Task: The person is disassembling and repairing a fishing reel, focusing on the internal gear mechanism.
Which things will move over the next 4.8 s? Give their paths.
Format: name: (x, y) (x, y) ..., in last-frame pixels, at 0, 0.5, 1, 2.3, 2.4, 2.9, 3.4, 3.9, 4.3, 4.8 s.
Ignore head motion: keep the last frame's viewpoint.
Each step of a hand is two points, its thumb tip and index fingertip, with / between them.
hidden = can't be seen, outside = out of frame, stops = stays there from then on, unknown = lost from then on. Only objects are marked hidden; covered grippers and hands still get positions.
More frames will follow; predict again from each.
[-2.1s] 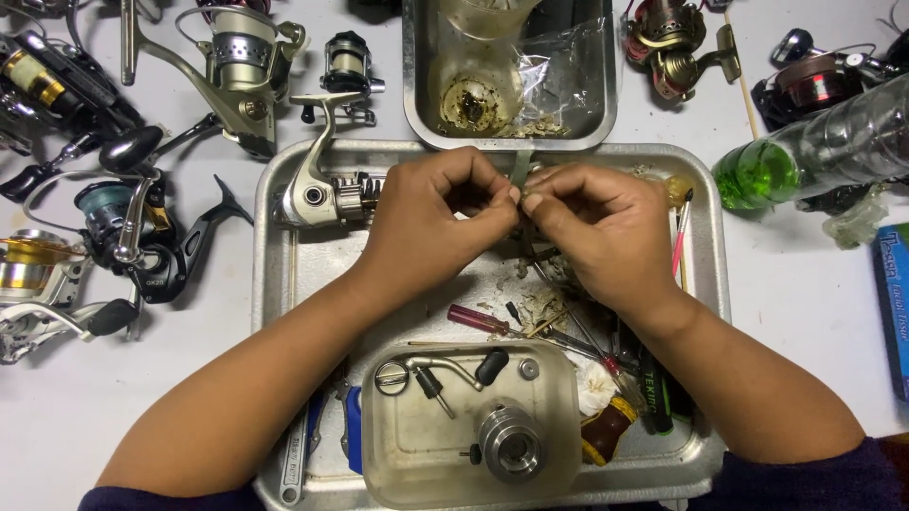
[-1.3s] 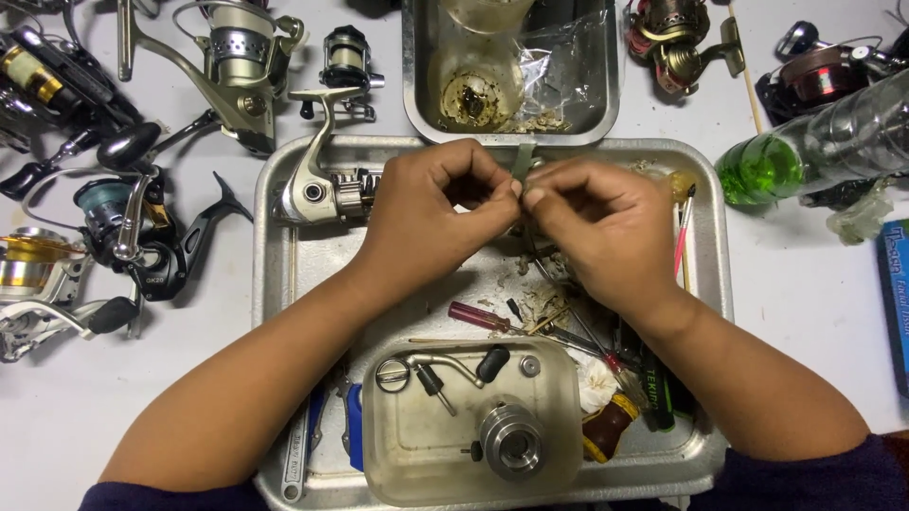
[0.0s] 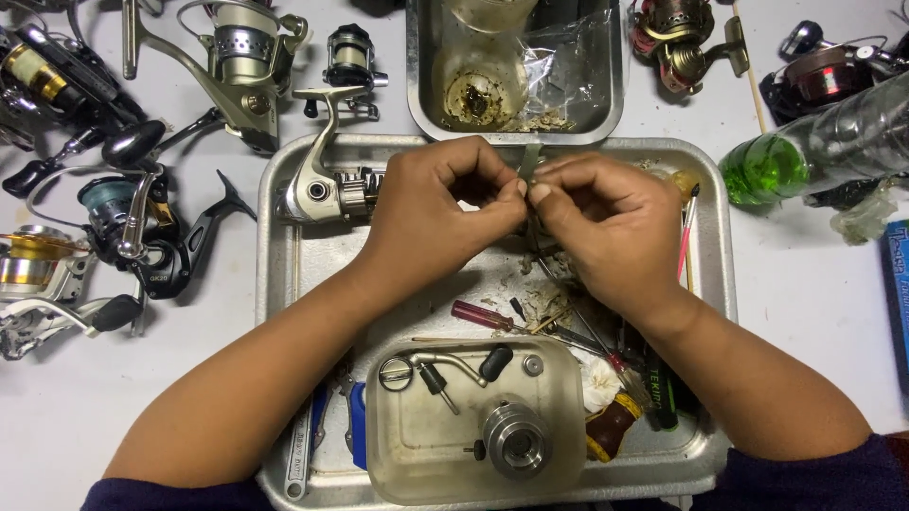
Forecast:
gray-green sandpaper strip: (528, 162) (522, 145) (529, 152) (531, 162) (531, 161) (530, 165) (534, 168) stops
left hand: (521, 191)/(517, 194) (513, 172)/(517, 178) (518, 182)/(520, 184) (518, 190)/(516, 190) (520, 191)/(517, 191) (515, 194)/(513, 194) (519, 193)/(516, 195) (525, 192)/(521, 195) stops

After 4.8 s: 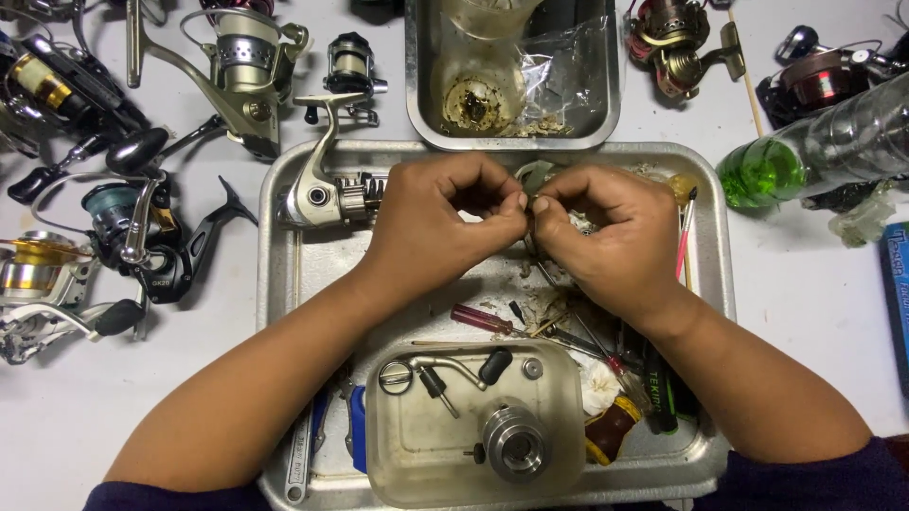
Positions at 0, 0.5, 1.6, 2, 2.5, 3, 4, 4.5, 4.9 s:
small brass reel part: (531, 203) hidden hidden hidden hidden hidden (530, 199) (545, 185) (544, 179)
gray-green sandpaper strip: (534, 179) (532, 182) (536, 178) (535, 183) (537, 179) (537, 180) (534, 172) (514, 153) (513, 142)
left hand: (524, 202)/(517, 204) (521, 201)/(517, 205) (522, 207)/(517, 205) (523, 208)/(518, 206) (525, 207)/(520, 205) (526, 206)/(521, 204) (521, 199)/(521, 199) (503, 178)/(504, 181) (501, 165)/(506, 173)
right hand: (539, 194)/(541, 206) (530, 203)/(534, 214) (532, 204)/(533, 216) (534, 201)/(535, 216) (537, 199)/(538, 212) (528, 207)/(533, 219) (532, 187)/(537, 204) (553, 181)/(544, 193) (552, 181)/(541, 189)

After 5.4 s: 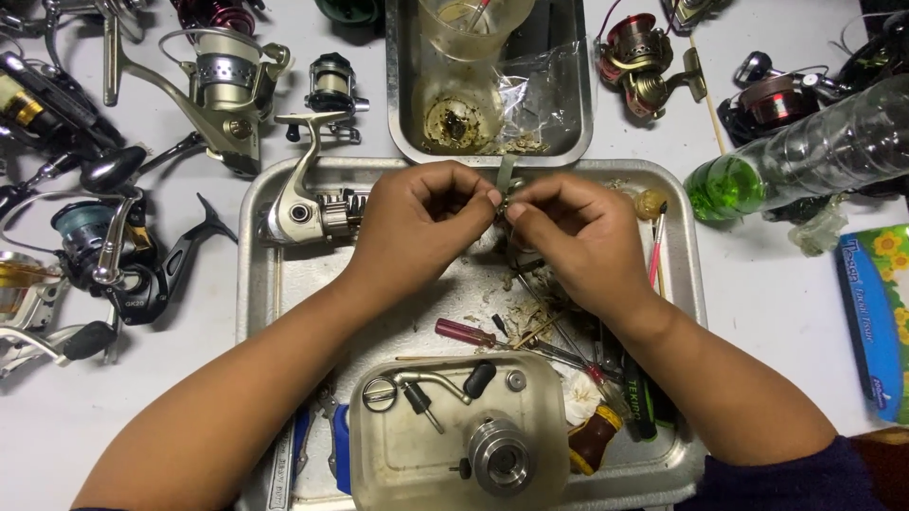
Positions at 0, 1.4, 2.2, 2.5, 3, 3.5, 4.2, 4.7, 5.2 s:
small brass reel part: (504, 206) (534, 190) (519, 206) (518, 205) (520, 204) (519, 209) (530, 193) (549, 182) (548, 172)
gray-green sandpaper strip: (504, 176) (509, 263) (503, 292) stops
left hand: (492, 194)/(499, 200) (513, 254)/(509, 254) (515, 211)/(520, 190) (516, 214)/(521, 196) (513, 212)/(518, 194) (507, 206)/(515, 200) (498, 193)/(499, 208) (486, 283)/(497, 274) (495, 301)/(496, 291)
right hand: (509, 207)/(510, 202) (539, 188)/(536, 192) (526, 200)/(520, 212) (529, 202)/(521, 217) (530, 195)/(522, 204) (525, 204)/(522, 210) (524, 198)/(524, 195) (550, 177)/(561, 175) (550, 177)/(550, 163)

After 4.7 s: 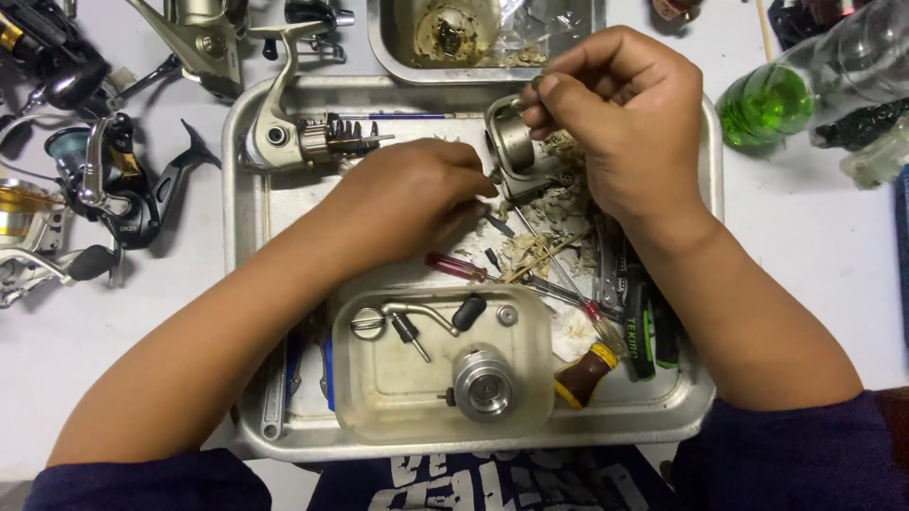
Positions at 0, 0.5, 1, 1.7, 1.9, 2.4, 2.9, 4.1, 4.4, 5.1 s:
small brass reel part: (535, 85) (534, 72) (520, 78) (511, 96) (505, 97) (501, 110) (503, 104) (506, 110) stops
gray-green sandpaper strip: (500, 226) (494, 217) (518, 70) (504, 106) (498, 105) (495, 93) (495, 89) hidden hidden hidden
left hand: (474, 208)/(486, 200) (484, 228)/(487, 219) (503, 80)/(512, 66) (489, 103)/(498, 49) (482, 102)/(483, 41) (482, 115)/(472, 59) (485, 112)/(479, 50) (497, 117)/(485, 49) stops
right hand: (537, 79)/(549, 74) (536, 77)/(536, 60) (535, 88)/(529, 69) (517, 104)/(518, 67) (510, 108)/(514, 71) (507, 114)/(510, 104) (509, 118)/(513, 105) (512, 116)/(520, 119) (510, 117)/(519, 116) (511, 123)/(514, 122)

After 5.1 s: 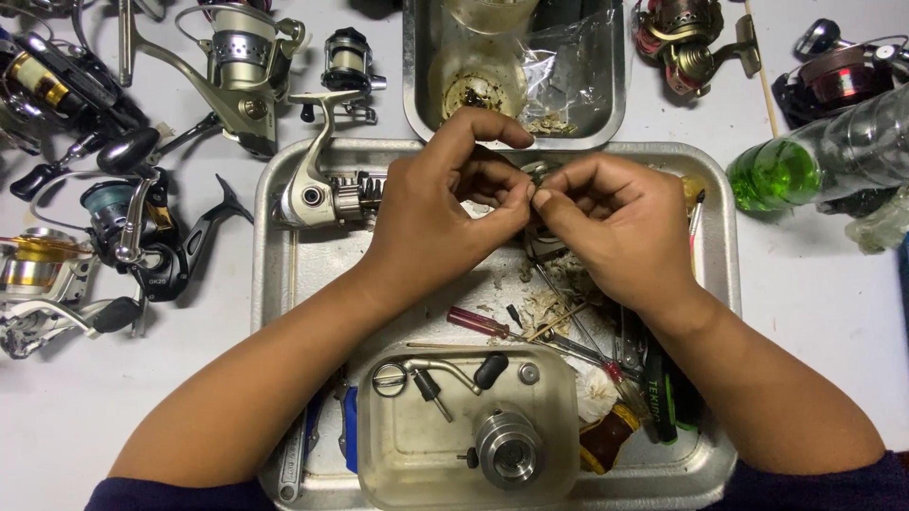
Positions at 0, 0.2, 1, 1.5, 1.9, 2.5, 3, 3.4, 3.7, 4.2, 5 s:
left hand: (530, 199)/(522, 145) (533, 197)/(521, 144) (525, 188)/(507, 144) (527, 188)/(509, 144) (526, 189)/(509, 143) (524, 196)/(512, 149) (526, 196)/(514, 156) (525, 199)/(515, 156) (521, 180)/(499, 125) (510, 179)/(482, 121) (525, 189)/(499, 132)

